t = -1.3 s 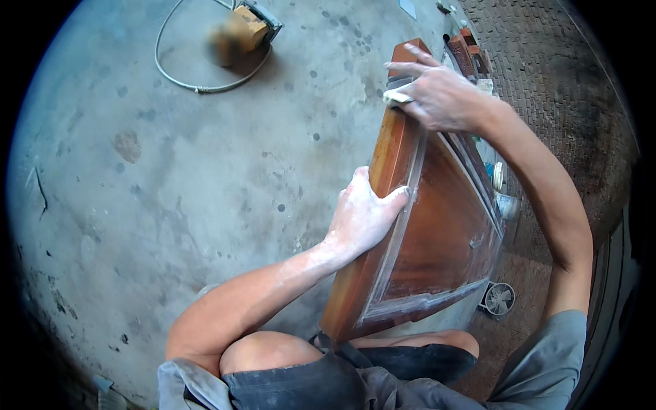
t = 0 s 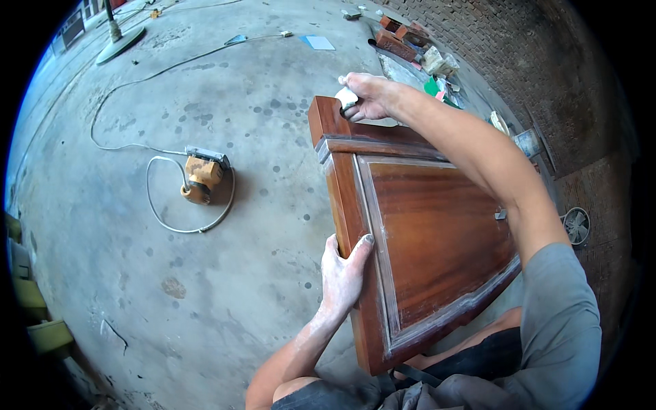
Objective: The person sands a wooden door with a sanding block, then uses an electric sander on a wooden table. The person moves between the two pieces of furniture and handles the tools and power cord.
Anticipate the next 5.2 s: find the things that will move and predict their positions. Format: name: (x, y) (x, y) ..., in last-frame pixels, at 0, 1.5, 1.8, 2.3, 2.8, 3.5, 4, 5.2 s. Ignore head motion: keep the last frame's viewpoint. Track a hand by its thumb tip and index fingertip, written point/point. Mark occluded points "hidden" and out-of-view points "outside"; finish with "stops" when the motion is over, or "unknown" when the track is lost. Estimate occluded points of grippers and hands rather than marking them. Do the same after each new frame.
reddish-brown wooden door panel: (425, 236) (423, 236) (424, 231) (430, 238) (439, 239) (436, 236) (428, 240) (491, 205)
pale sandpaper pad: (346, 98) (347, 109) (351, 112) (416, 147) (373, 151) (376, 151) (441, 174) (444, 185)
yellow electric sander with white cord: (204, 174) (204, 174) (204, 174) (204, 174) (204, 174) (204, 174) (204, 174) (302, 382)
left hand: (367, 239)/(356, 234) (362, 241)/(350, 236) (365, 241)/(355, 236) (363, 240)/(355, 235) (359, 243)/(353, 239) (359, 238)/(353, 238) (204, 189)/(199, 164) (296, 388)/(316, 405)
right hand: (339, 80)/(341, 89) (339, 100)/(335, 108) (345, 107)/(355, 117) (426, 164)/(414, 148) (388, 162)/(365, 145) (382, 157)/(360, 145) (450, 187)/(440, 170) (430, 380)/(402, 345)

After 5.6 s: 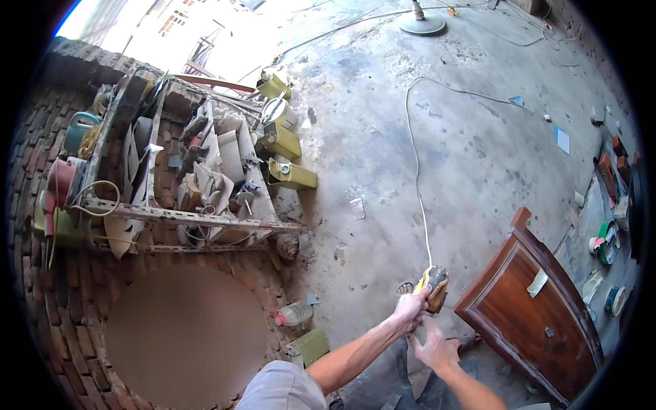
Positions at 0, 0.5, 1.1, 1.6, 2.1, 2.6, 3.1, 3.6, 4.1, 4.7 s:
yellow electric sander with white cord: (433, 287) (406, 265) (483, 210) (488, 227) (495, 227) (493, 204) (493, 195) (498, 199) hidden hidden
left hand: (429, 289)/(426, 302) (400, 292)/(413, 305) (401, 297)/(396, 294) (436, 272)/(434, 268) (453, 260)/(452, 252) (407, 221)/(406, 214) (272, 227)/(268, 234) (289, 124)/(293, 130) (298, 131)/(300, 141) (267, 67)/(272, 71)
right hand: (415, 333)/(422, 322) (425, 271)/(418, 270) (483, 224)/(482, 220) (493, 244)/(493, 242) (479, 249)/(479, 247) (485, 228)/(479, 226) (540, 199)/(526, 194) (542, 207)/(529, 211) (451, 56)/(453, 64) (390, 26)/(391, 31)

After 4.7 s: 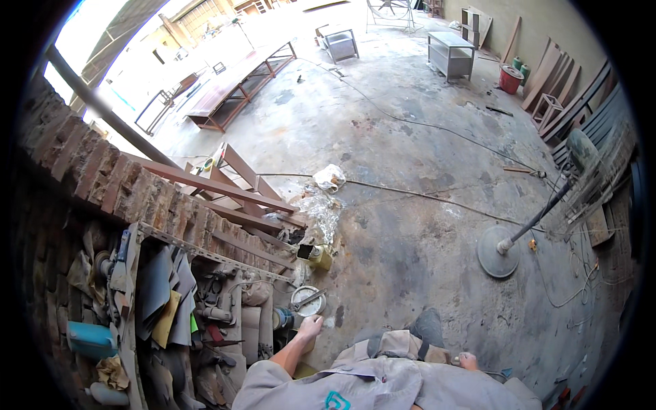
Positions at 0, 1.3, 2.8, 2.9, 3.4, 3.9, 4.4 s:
left hand: (323, 318)/(325, 322) (299, 135)/(301, 138) (314, 82)/(314, 86) (313, 82)/(314, 85) (287, 52)/(288, 55) (293, 63)/(293, 66) (289, 52)/(289, 55)
right hand: (460, 353)/(456, 354) (427, 157)/(428, 161) (341, 37)/(342, 39) (338, 34)/(338, 36) (349, 53)/(350, 55) (327, 43)/(328, 45) (319, 36)/(321, 38)

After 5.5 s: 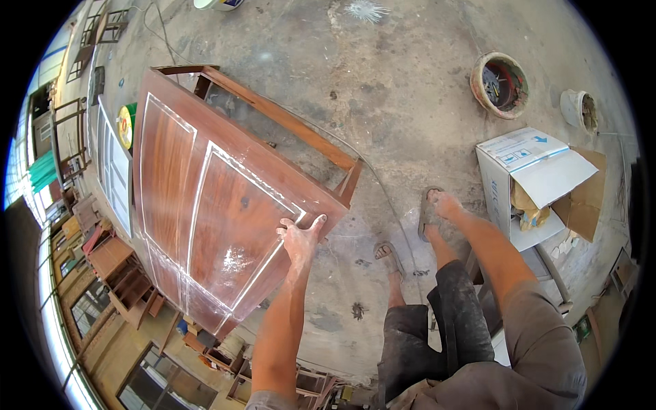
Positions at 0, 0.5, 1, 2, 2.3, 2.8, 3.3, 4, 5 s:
dark grey power cable: (390, 200) (378, 175) (406, 177) (407, 259) (412, 244) (492, 185) (408, 109) (360, 103) (357, 13)
left hand: (325, 219)/(283, 223) (322, 224)/(282, 226) (324, 220)/(281, 220) (403, 385)/(408, 369) outside/(385, 407) (390, 408)/(389, 399) (371, 342)/(371, 328) (240, 9)/(258, 5) outside
right hand: (436, 205)/(432, 200) (375, 175)/(378, 167) (407, 177)/(410, 170) (428, 334)/(409, 330) (401, 349)/(376, 348) unknown

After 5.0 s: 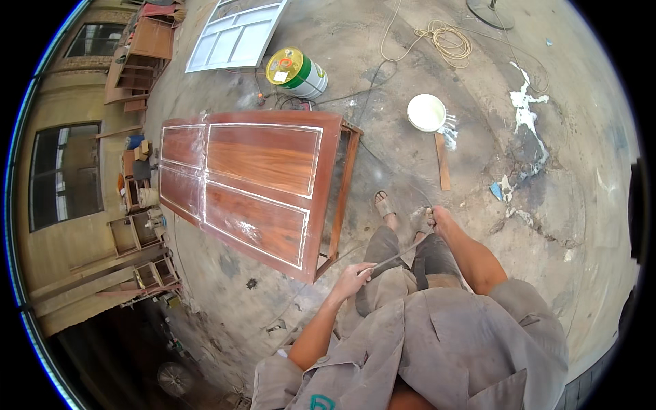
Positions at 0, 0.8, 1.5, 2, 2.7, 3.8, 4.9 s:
dark grey power cable: (405, 249) (388, 186) (394, 158) (406, 149) (399, 154) (418, 149) (484, 74)
left hand: (369, 272)/(374, 266) (353, 214)/(357, 214) (368, 191)/(372, 193) (386, 182)/(388, 184) (344, 166)/(361, 166) (329, 157)/(342, 156) (326, 157)/(341, 157)
right hand: (429, 209)/(428, 209) (405, 146)/(403, 146) (393, 124)/(393, 127) (398, 115)/(396, 118) (397, 118)/(396, 123) (424, 121)/(422, 127) (481, 48)/(480, 53)

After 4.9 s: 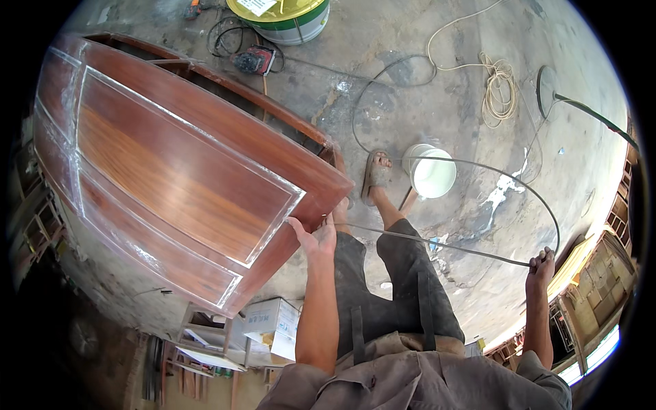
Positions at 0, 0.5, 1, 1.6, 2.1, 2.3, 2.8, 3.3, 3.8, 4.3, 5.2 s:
dark grey power cable: (528, 264) (418, 314) (360, 356) (359, 325) (479, 161) (507, 176) (470, 155) (414, 217) (404, 245) (400, 213) (415, 180)
coiled beige extension cord: (498, 90) (498, 90) (498, 90) (498, 90) (498, 90) (498, 90) (498, 90) (498, 90) (498, 90) (464, 92) (478, 126)
left hand: (288, 217)/(305, 207) (294, 213)/(317, 203) (329, 283)/(359, 280) (327, 379)/(332, 359) (341, 388)/(348, 384) (341, 347)/(346, 349) (420, 155)/(438, 157) (403, 217)/(407, 213) (441, 310)/(439, 291) (415, 263)/(417, 268) (393, 145)/(399, 142)
right hand: (551, 249)/(546, 246) (415, 323)/(406, 321) (386, 368)/(387, 358) (387, 266)/(371, 272) (489, 56)/(489, 58) (515, 73)/(501, 74) (533, 296)/(516, 290) (488, 171)/(474, 177) (382, 85)/(380, 68) (393, 124)/(393, 122) (565, 184)/(564, 180)

